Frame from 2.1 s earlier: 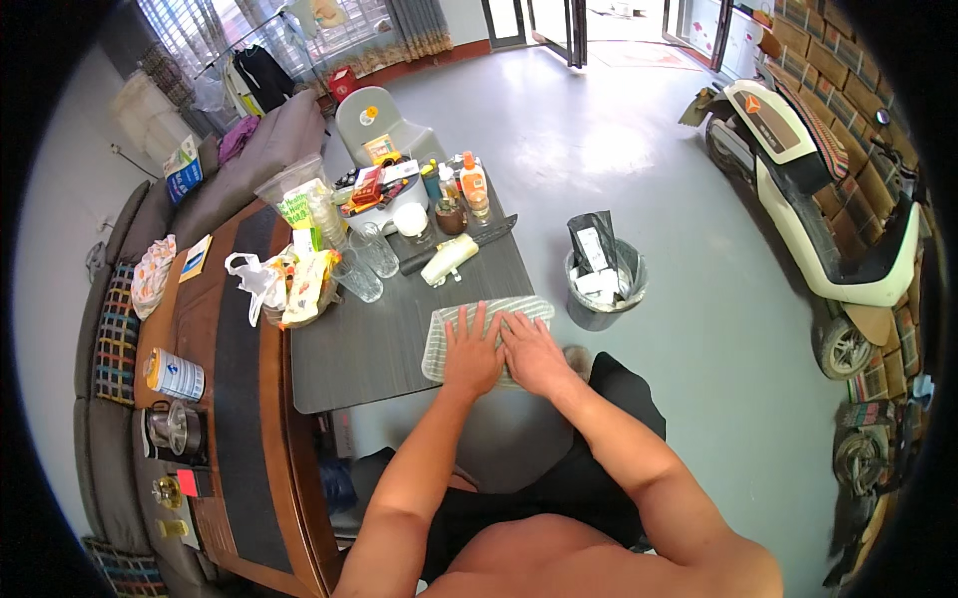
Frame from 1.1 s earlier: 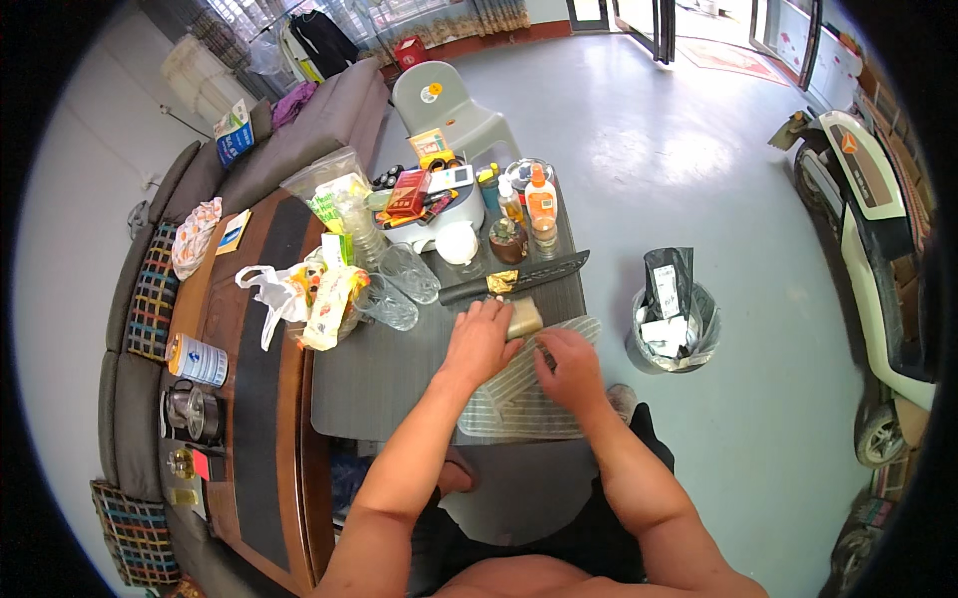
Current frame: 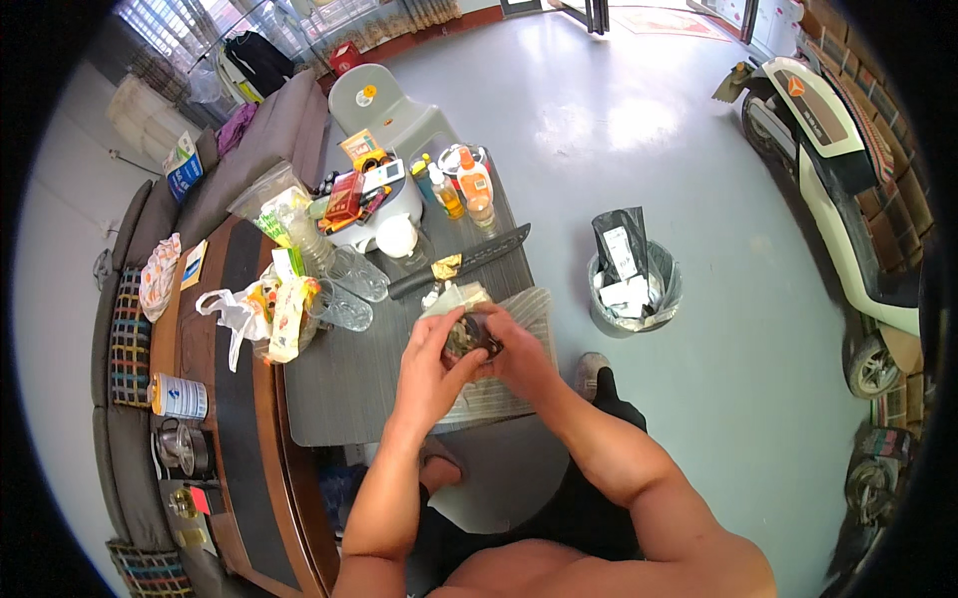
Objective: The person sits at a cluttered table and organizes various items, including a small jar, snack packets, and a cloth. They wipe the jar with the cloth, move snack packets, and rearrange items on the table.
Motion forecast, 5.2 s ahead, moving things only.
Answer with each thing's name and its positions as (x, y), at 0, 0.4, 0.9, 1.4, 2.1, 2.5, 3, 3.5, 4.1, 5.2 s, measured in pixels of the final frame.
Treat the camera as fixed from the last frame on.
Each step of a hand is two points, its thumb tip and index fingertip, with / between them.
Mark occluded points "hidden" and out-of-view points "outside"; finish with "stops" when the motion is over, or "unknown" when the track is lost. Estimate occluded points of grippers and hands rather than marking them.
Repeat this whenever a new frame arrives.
small brown jar: (476, 339) (450, 391) (457, 404) (483, 374) (469, 391) (451, 399) (391, 464) (381, 469) (447, 425) (454, 429)
floral fabric jar lid: (465, 333) (431, 402) (441, 436) (438, 467) (382, 479) (379, 477) (343, 495) (334, 513) (420, 446) (433, 445)
left hand: (480, 356)/(461, 312) (443, 418)/(428, 396) (467, 433)/(448, 426) (456, 472)/(431, 459) (378, 488)/(377, 446) (371, 484)/(375, 445) (343, 497)/(337, 466) (332, 512)/(333, 476) (427, 442)/(415, 441) (457, 456)/(435, 417)
right hand: (500, 313)/(476, 306) (459, 365)/(447, 366) (457, 385)/(446, 378) (500, 340)/(461, 349) (489, 351)/(452, 353) (485, 386)/(442, 353) (437, 485)/(399, 390) (422, 476)/(381, 406) (443, 444)/(434, 404) (452, 421)/(440, 403)

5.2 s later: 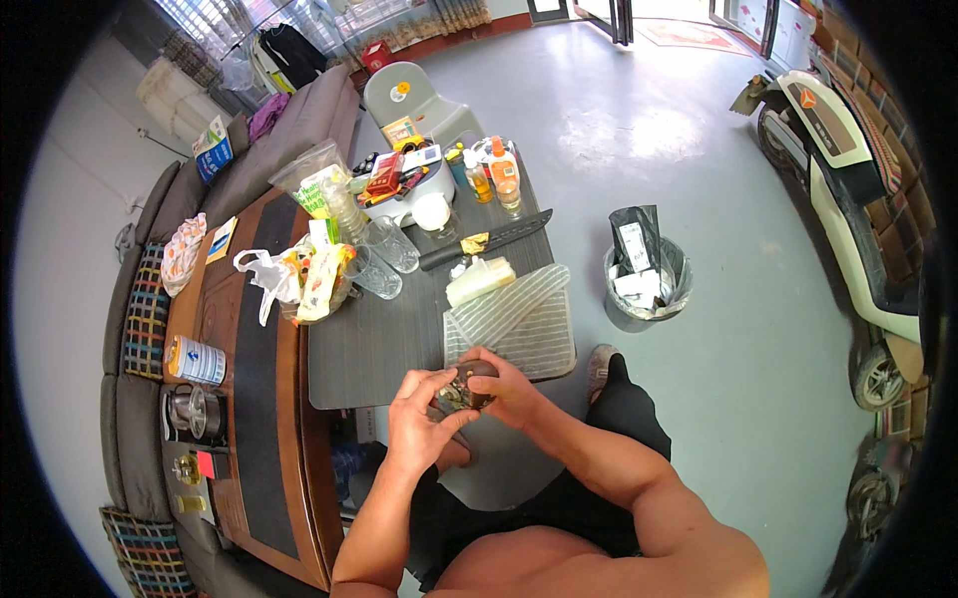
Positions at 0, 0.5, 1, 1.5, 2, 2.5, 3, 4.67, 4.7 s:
small brown jar: (474, 381) (439, 385) (411, 349) (437, 337) stops
floral fabric jar lid: (455, 392) (419, 394) (404, 346) (428, 332) stops
clear drinking glass: (373, 272) (373, 272) (373, 272) (373, 272) (384, 277) (392, 282) (371, 321) (215, 500) (215, 499)
clear drinking glass: (394, 245) (394, 245) (394, 245) (394, 245) (394, 245) (400, 247) (378, 286) (206, 482) (206, 481)
left hand: (474, 413)/(457, 372) (451, 398)/(427, 367) (422, 359)/(401, 330) (389, 327)/(373, 305) (378, 276)/(370, 265) (386, 255)/(383, 248) (364, 302)/(359, 297) (202, 488)/(200, 485) (202, 487)/(200, 485)
right hand: (472, 379)/(461, 364) (464, 380)/(453, 363) (462, 381)/(465, 349) (463, 375)/(466, 346) (463, 376)/(464, 349) (462, 374)/(463, 349) (481, 358)/(482, 332) (527, 314)/(530, 315) (528, 314)/(531, 315)

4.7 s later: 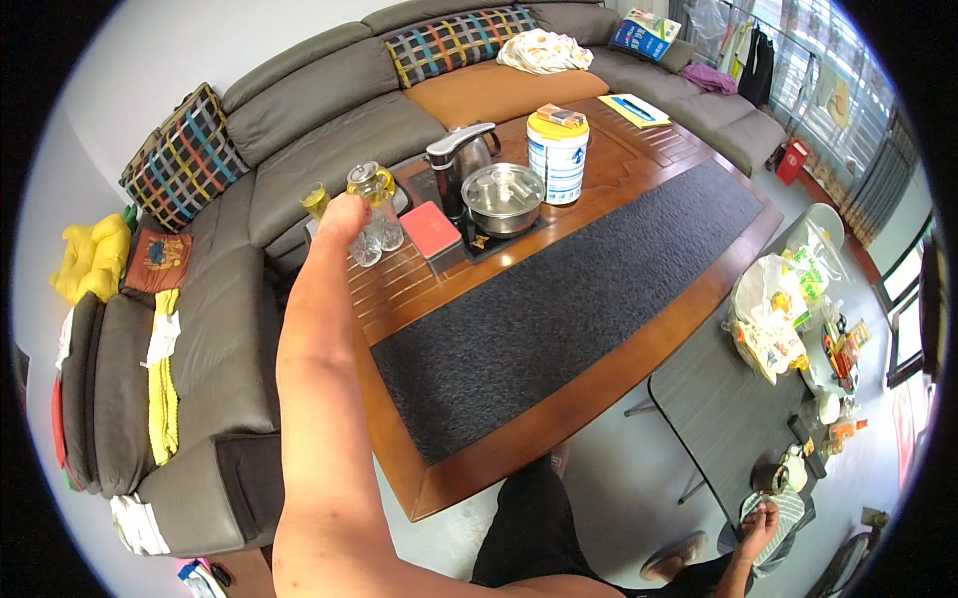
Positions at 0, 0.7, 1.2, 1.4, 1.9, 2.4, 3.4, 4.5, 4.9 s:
clear drinking glass: (364, 248) (361, 242) (364, 242) (351, 232) (351, 224) (365, 239) (356, 239) (381, 255) (381, 255)
left hand: (364, 220)/(364, 214) (352, 231)/(359, 199) (365, 210)/(323, 178) (383, 233)/(336, 241) (386, 228)/(338, 238) (393, 212)/(365, 179) (358, 233)/(341, 197) (707, 321)/(701, 322) (717, 326)/(716, 315)
right hand: (765, 504)/(762, 505) (764, 503)/(764, 502) (765, 505)/(765, 504) (765, 503)/(763, 504) (762, 504)/(762, 503) (764, 507)/(762, 507) (763, 506)/(762, 506) (747, 501)/(748, 498) (738, 499)/(745, 491)

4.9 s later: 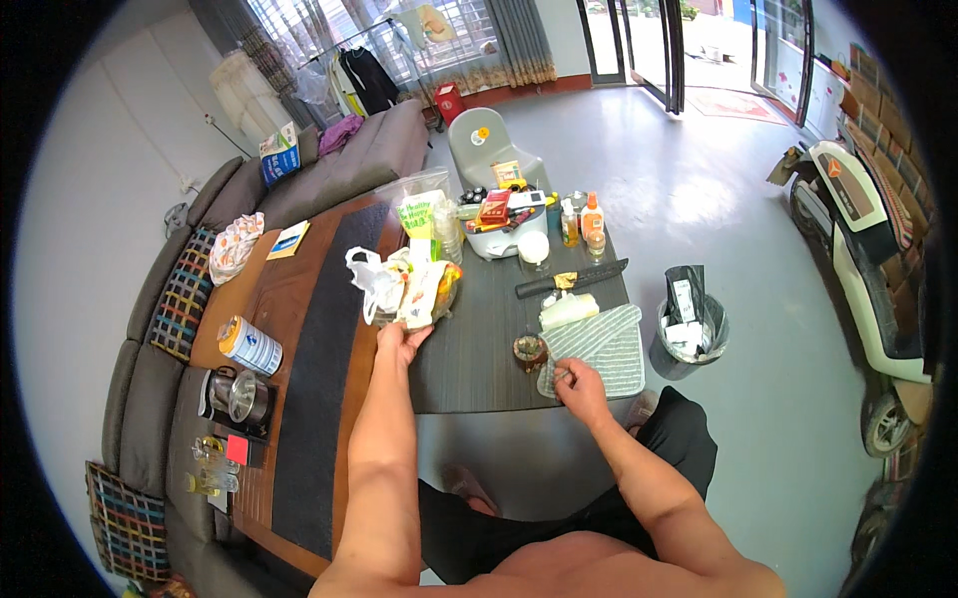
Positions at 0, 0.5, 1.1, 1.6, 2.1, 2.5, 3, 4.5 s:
glass fruit bowl: (415, 305) (446, 356) (448, 344) stops
white plastic bag with cartoon print: (379, 281) (379, 281) (417, 317) (388, 288) (514, 492) (537, 464) (531, 487) (528, 489)
left hand: (406, 322)/(408, 313) (416, 372)/(390, 360) (396, 344)/(404, 339) (323, 318)/(339, 310) (448, 441)/(461, 444) (518, 476)/(518, 461) (497, 463)/(492, 456) (514, 463)/(523, 459)
right hand: (559, 380)/(558, 368) (558, 382)/(556, 371) (474, 327)/(484, 270) (388, 236)/(380, 247) (514, 422)/(501, 431) (515, 455)/(509, 434) (535, 438)/(527, 452) (523, 483)/(524, 473)

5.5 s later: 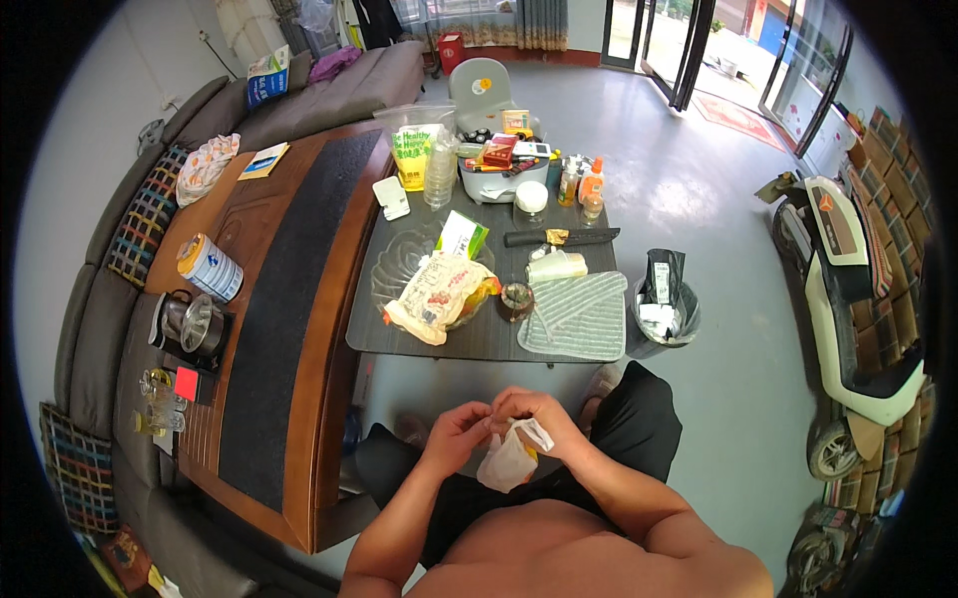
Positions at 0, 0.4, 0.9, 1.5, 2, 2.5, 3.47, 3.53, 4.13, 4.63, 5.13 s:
white plastic bag with cartoon print: (510, 456) (498, 423) (502, 401) (504, 414) (497, 461) (493, 448) (504, 401) (498, 403) (508, 458) (509, 445) (486, 402)
left hand: (489, 418)/(498, 417) (465, 399)/(475, 401) (414, 387)/(431, 389) (488, 424)/(489, 407) (465, 396)/(472, 408) (455, 392)/(465, 390) (472, 427)/(472, 403) (479, 422)/(482, 399) (493, 428)/(500, 421) (485, 446)/(484, 439) (460, 406)/(471, 382)
right hand: (496, 431)/(497, 427) (507, 404)/(498, 405) (558, 351)/(551, 368) (516, 394)/(509, 382) (483, 433)/(473, 419) (485, 432)/(483, 418) (497, 432)/(499, 424) (495, 436)/(499, 428) (513, 434)/(509, 426) (527, 424)/(533, 424) (507, 424)/(503, 405)

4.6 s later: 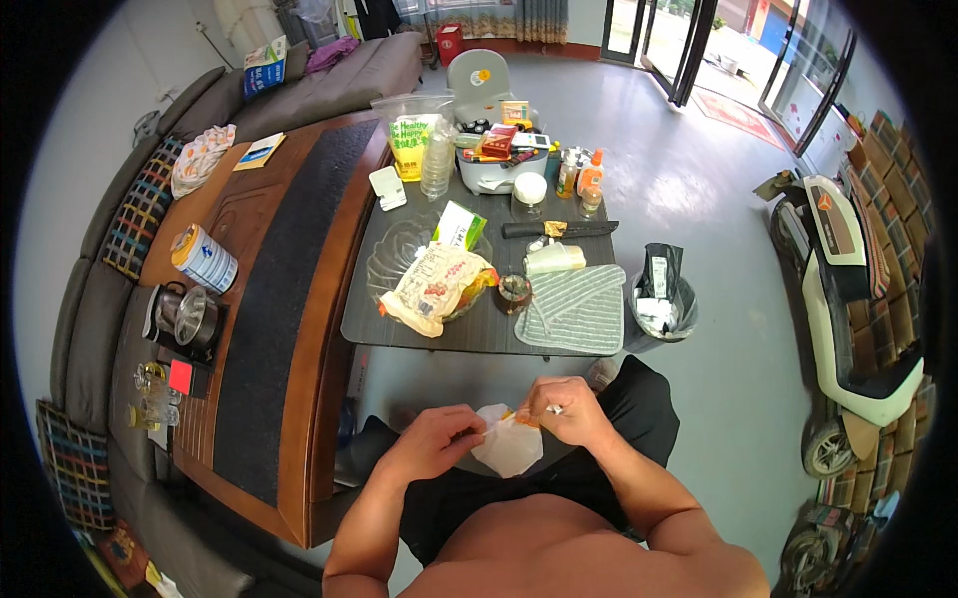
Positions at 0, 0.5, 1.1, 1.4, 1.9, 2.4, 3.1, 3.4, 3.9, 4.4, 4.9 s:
white plastic bag with cartoon print: (507, 441) (483, 397) (405, 245) stops
cream peanut snack packet: (434, 287) (434, 287) (434, 287) (442, 277) (400, 253) (330, 275) (300, 321) (315, 309) (327, 298) (407, 267) (397, 278)
orange snack packet: (481, 281) (481, 281) (481, 281) (481, 281) (481, 281) (414, 298) (456, 198) (431, 222) (429, 232) (450, 232) (450, 232)
left hand: (481, 441)/(480, 434) (457, 400)/(468, 376) (359, 257)/(357, 227) (451, 327)/(443, 265) (382, 275)/(377, 251) (309, 295)/(311, 283) (282, 335)/(286, 325) (294, 328)/(298, 317) (306, 316)/(305, 296) (387, 252)/(396, 237) (368, 266)/(378, 250)
right hand: (524, 419)/(531, 419) (504, 419)/(501, 399) (537, 404)/(533, 389) (525, 403)/(522, 390) (512, 400)/(504, 377) (445, 298)/(436, 290) (473, 198)/(473, 189) (449, 250)/(448, 235) (448, 263)/(445, 229) (464, 350)/(448, 322) (493, 296)/(491, 272)

